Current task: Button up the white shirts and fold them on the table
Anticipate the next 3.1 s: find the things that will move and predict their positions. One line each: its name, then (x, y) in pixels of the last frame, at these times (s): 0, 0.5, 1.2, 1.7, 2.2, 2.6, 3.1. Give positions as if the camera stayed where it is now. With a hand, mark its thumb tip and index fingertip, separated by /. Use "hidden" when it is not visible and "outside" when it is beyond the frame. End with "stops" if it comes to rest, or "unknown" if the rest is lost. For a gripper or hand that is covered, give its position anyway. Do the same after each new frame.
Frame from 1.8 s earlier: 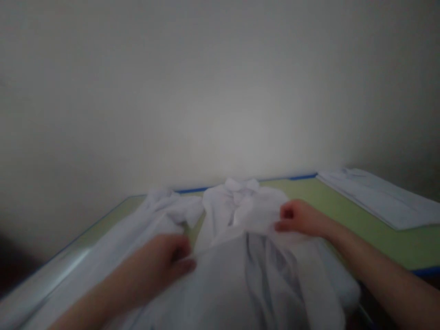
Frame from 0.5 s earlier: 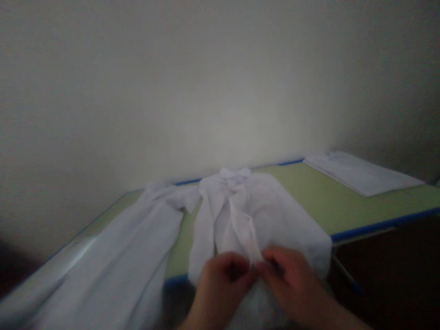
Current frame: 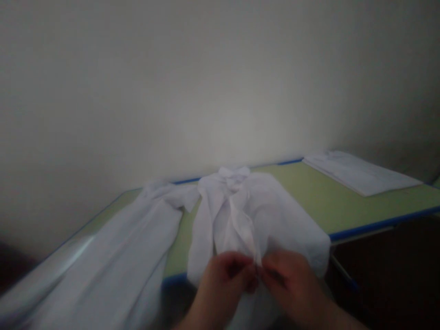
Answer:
white long-sleeved shirt: (252, 238) (252, 239) (253, 239) (252, 239) (252, 236) (248, 234) (239, 222)
left hand: (258, 267)/(255, 271) (262, 272)/(254, 276) (261, 287)/(255, 291) (256, 285)/(255, 294) (236, 294)/(238, 291) (215, 177)/(211, 179) (223, 179)/(221, 177)
right hand: (261, 272)/(265, 287) (267, 282)/(261, 286) (266, 292)/(265, 299) (271, 291)/(274, 299) (272, 263)/(272, 266) (261, 176)/(263, 178) (245, 178)/(248, 172)

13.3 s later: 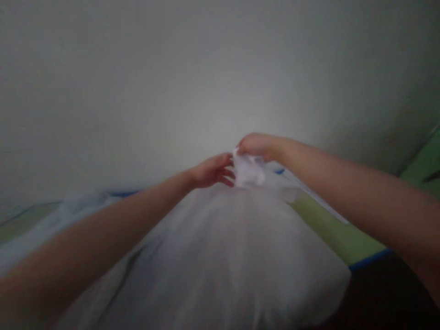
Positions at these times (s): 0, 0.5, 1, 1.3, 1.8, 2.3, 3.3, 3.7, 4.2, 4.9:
white long-sleeved shirt: hidden (205, 264) (202, 251) (200, 254) (201, 254) (200, 256) (200, 257) (201, 257) (200, 258) (197, 260)
left hand: (235, 163)/(242, 159) (196, 208)/(196, 183) (188, 196)/(192, 205) (189, 199)/(189, 198) (195, 208)/(197, 209) (194, 204)/(196, 207) (193, 206)/(198, 208) (192, 204)/(194, 205) (191, 207)/(196, 209) (187, 213)/(193, 215)

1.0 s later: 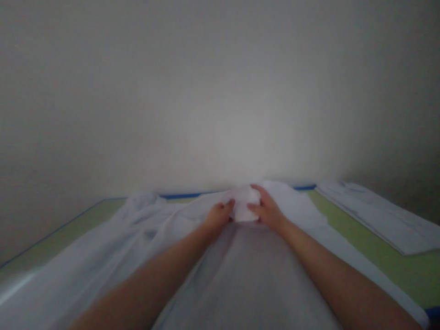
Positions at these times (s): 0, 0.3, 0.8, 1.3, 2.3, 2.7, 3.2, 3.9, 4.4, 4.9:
white long-sleeved shirt: (251, 258) (252, 261) (252, 261) (251, 263) (252, 264) (254, 263) (252, 264) (250, 266) (251, 268) (250, 270)
left hand: (235, 202)/(236, 211) (237, 205)/(235, 204) (242, 215)/(243, 216) (244, 211)/(243, 213) (244, 212)/(247, 214) (243, 210)/(243, 212) (241, 212)/(244, 215) (238, 219)/(242, 221) (238, 225)/(239, 230) (242, 224)/(242, 227)
right hand: (247, 210)/(250, 189) (253, 208)/(250, 197) (245, 209)/(246, 207) (247, 211)/(246, 211) (248, 210)/(246, 209) (248, 211)/(246, 210) (247, 213)/(244, 212) (246, 218)/(242, 214) (243, 226)/(241, 225) (245, 226)/(244, 225)

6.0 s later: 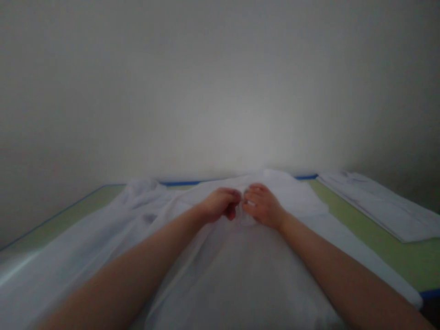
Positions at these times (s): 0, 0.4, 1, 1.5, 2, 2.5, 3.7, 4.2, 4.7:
white long-sleeved shirt: (249, 253) (250, 254) (248, 253) (249, 253) (249, 253) (249, 253) (254, 270) (273, 275) (261, 252)
left hand: (242, 202)/(239, 204) (244, 203)/(239, 209) (242, 201)/(238, 210) (243, 199)/(238, 210) (240, 208)/(245, 198) (229, 203)/(234, 200) unknown
right hand: (244, 208)/(244, 211) (243, 207)/(245, 208) (243, 205)/(243, 206) (247, 203)/(247, 204) (246, 205)/(245, 186) (249, 201)/(247, 195) (244, 234)/(236, 215) unknown

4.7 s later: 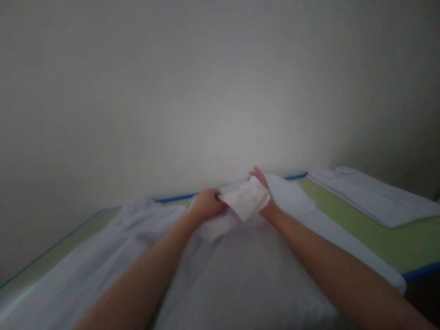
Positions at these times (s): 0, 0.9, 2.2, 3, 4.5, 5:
left hand: (227, 203)/(224, 205) (233, 203)/(237, 199) (232, 199)/(231, 200) (232, 202)/(229, 205) (230, 206)/(234, 207) (233, 201)/(234, 207)
right hand: (247, 190)/(249, 172) (233, 213)/(232, 200) (234, 200)/(233, 194) (238, 198)/(237, 194) (236, 204)/(236, 202) (236, 204)/(232, 201)

